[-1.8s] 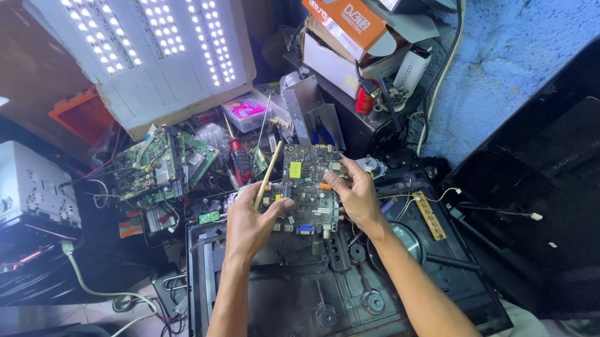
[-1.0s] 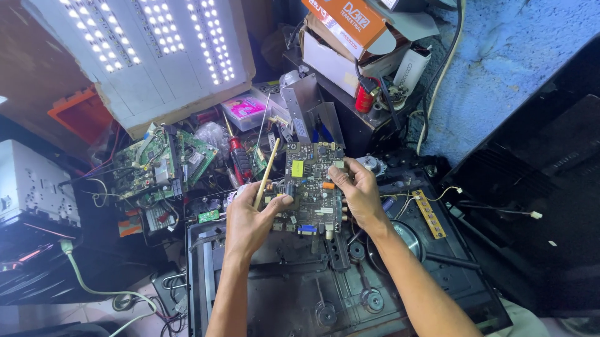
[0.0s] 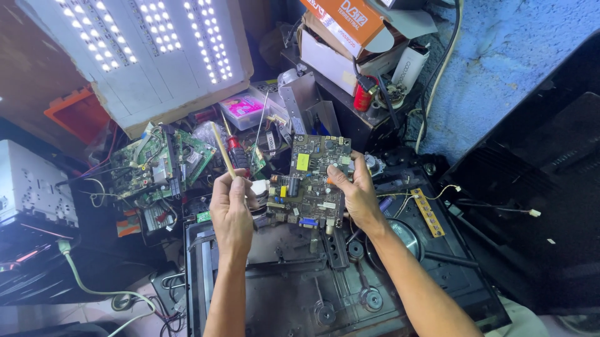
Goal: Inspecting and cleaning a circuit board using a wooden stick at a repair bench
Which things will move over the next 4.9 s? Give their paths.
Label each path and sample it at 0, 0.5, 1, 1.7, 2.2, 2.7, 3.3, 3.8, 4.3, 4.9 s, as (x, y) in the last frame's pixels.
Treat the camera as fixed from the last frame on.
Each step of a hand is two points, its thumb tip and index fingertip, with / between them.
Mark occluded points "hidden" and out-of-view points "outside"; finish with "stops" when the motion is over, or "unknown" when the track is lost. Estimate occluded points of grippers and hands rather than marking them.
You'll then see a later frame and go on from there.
dark circuit board with yellow transformer: (312, 183) (312, 172) (311, 173) (312, 173) (310, 174) (314, 187) (314, 185) (313, 184) (311, 175) (313, 164)
wooden stick brush: (228, 161) (214, 182) (249, 196) (254, 194) (255, 194) (247, 197) (247, 199) (255, 203) (254, 208) (250, 209)
left hand: (235, 178)/(245, 173) (236, 176)/(231, 174) (278, 180)/(269, 185) (281, 181)/(280, 182) (280, 180)/(279, 181) (275, 183)/(274, 186) (270, 184)/(267, 185) (288, 188)/(280, 186) (285, 193)/(283, 194) (279, 194)/(281, 194)
right hand: (327, 167)/(336, 154) (320, 170)/(336, 154) (313, 176)/(330, 155) (317, 179)/(333, 158) (313, 180)/(329, 158) (322, 172)/(332, 157) (324, 169)/(332, 153) (326, 170)/(333, 152) (326, 168)/(336, 146) (332, 174)/(347, 154)

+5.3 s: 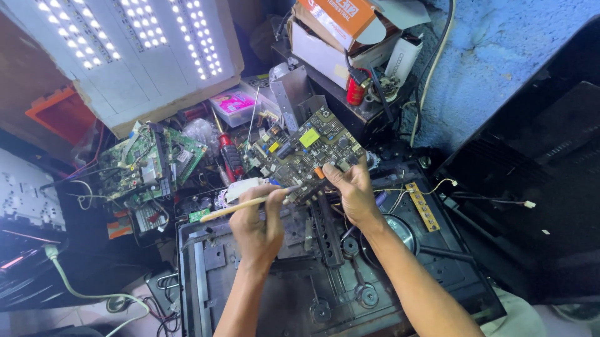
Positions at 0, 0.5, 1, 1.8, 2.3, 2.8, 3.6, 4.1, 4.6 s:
dark circuit board with yellow transformer: (308, 157) (311, 155) (310, 159) (307, 158) (306, 158) (302, 161) (304, 159) (307, 159) (301, 168)
wooden stick brush: (250, 203) (254, 205) (250, 205) (266, 217) (269, 213) (268, 212) (270, 211) (254, 208) (263, 209)
left hand: (279, 191)/(280, 191) (274, 186)/(276, 186) (279, 192)/(282, 191) (295, 197)/(291, 194) (302, 194)/(297, 191) (296, 194)/(294, 193) (300, 196)/(296, 195) (284, 191)/(284, 189) (288, 191)/(290, 188)
right hand: (324, 165)/(340, 145) (329, 165)/(345, 146) (330, 162)/(345, 144) (316, 168)/(337, 146) (315, 168)/(332, 150) (310, 173)/(325, 158) (321, 169)/(334, 154) (326, 168)/(333, 159) (320, 162)/(325, 157)

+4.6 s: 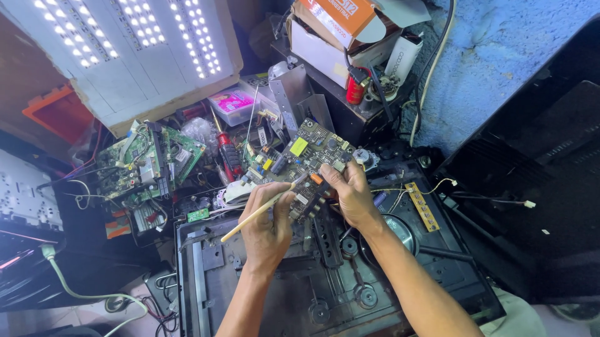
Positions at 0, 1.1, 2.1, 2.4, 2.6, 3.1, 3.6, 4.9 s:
wooden stick brush: (263, 208) (254, 202) (243, 205) (253, 206) (249, 211) (257, 209) (254, 207) (265, 208)
left hand: (289, 190)/(290, 187) (281, 187)/(280, 185) (271, 184)/(271, 182) (282, 185)/(282, 183) (274, 188)/(278, 185) (281, 191)/(283, 187) (277, 189)/(277, 186) (291, 189)/(292, 191)

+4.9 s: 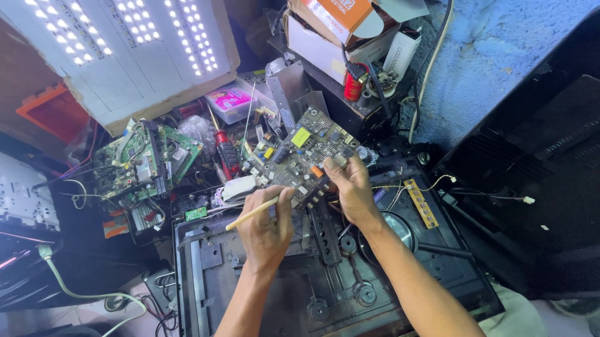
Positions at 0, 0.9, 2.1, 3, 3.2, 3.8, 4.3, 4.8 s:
dark circuit board with yellow transformer: (302, 156) (304, 155) (303, 158) (305, 150) (299, 145) (296, 149) (304, 140) (304, 139)
wooden stick brush: (262, 208) (262, 205) (234, 203) (259, 166) (256, 162) (261, 179) (261, 192) (263, 190)
left hand: (288, 189)/(289, 191) (293, 192)/(294, 195) (258, 179)/(258, 174) (289, 165)/(290, 169) (285, 155)/(288, 161) (292, 171)/(290, 168) (294, 176)/(291, 177) (292, 177)/(288, 175)
right hand: (328, 161)/(328, 151) (331, 159)/(332, 152) (331, 160)/(332, 153) (337, 151)/(333, 151) (323, 132)/(319, 137) (321, 150)/(319, 151) (330, 144)/(326, 145) (329, 147)/(326, 149)

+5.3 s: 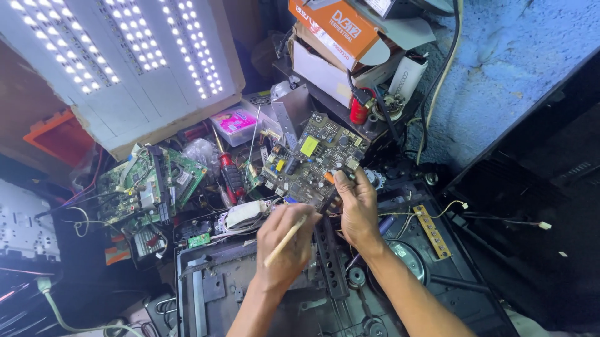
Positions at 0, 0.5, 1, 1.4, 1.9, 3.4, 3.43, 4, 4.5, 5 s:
wooden stick brush: (286, 239) (266, 223) (254, 220) (280, 219) (274, 219) (251, 217) (248, 219) (249, 219) (268, 211) (267, 209)
left hand: (316, 215)/(313, 213) (282, 201)/(279, 191) (279, 201)/(275, 195) (306, 210)/(305, 215) (301, 207)/(296, 204) (275, 198)/(271, 192) (274, 198)/(270, 192) (283, 202)/(283, 202) (301, 207)/(299, 208) (300, 206)/(302, 208)

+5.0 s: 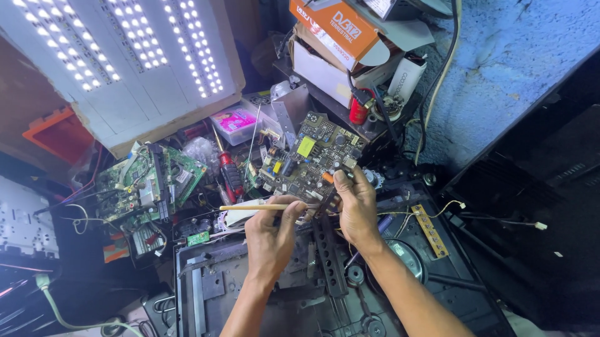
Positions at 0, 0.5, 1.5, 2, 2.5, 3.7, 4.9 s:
wooden stick brush: (267, 207) (269, 207) (269, 217) (269, 219) (273, 223) (256, 214) (268, 224)
left hand: (301, 203)/(302, 206) (297, 201)/(298, 209) (298, 203)/(298, 201) (295, 202)/(295, 199) (299, 204)/(297, 197) (286, 199)/(287, 199) (286, 202)/(287, 190)
right hand: (338, 173)/(334, 172) (336, 173)/(331, 173) (337, 175)/(334, 159) (335, 184)/(336, 184) (337, 190)/(345, 190) (340, 187)/(346, 190) (333, 188)/(327, 185)

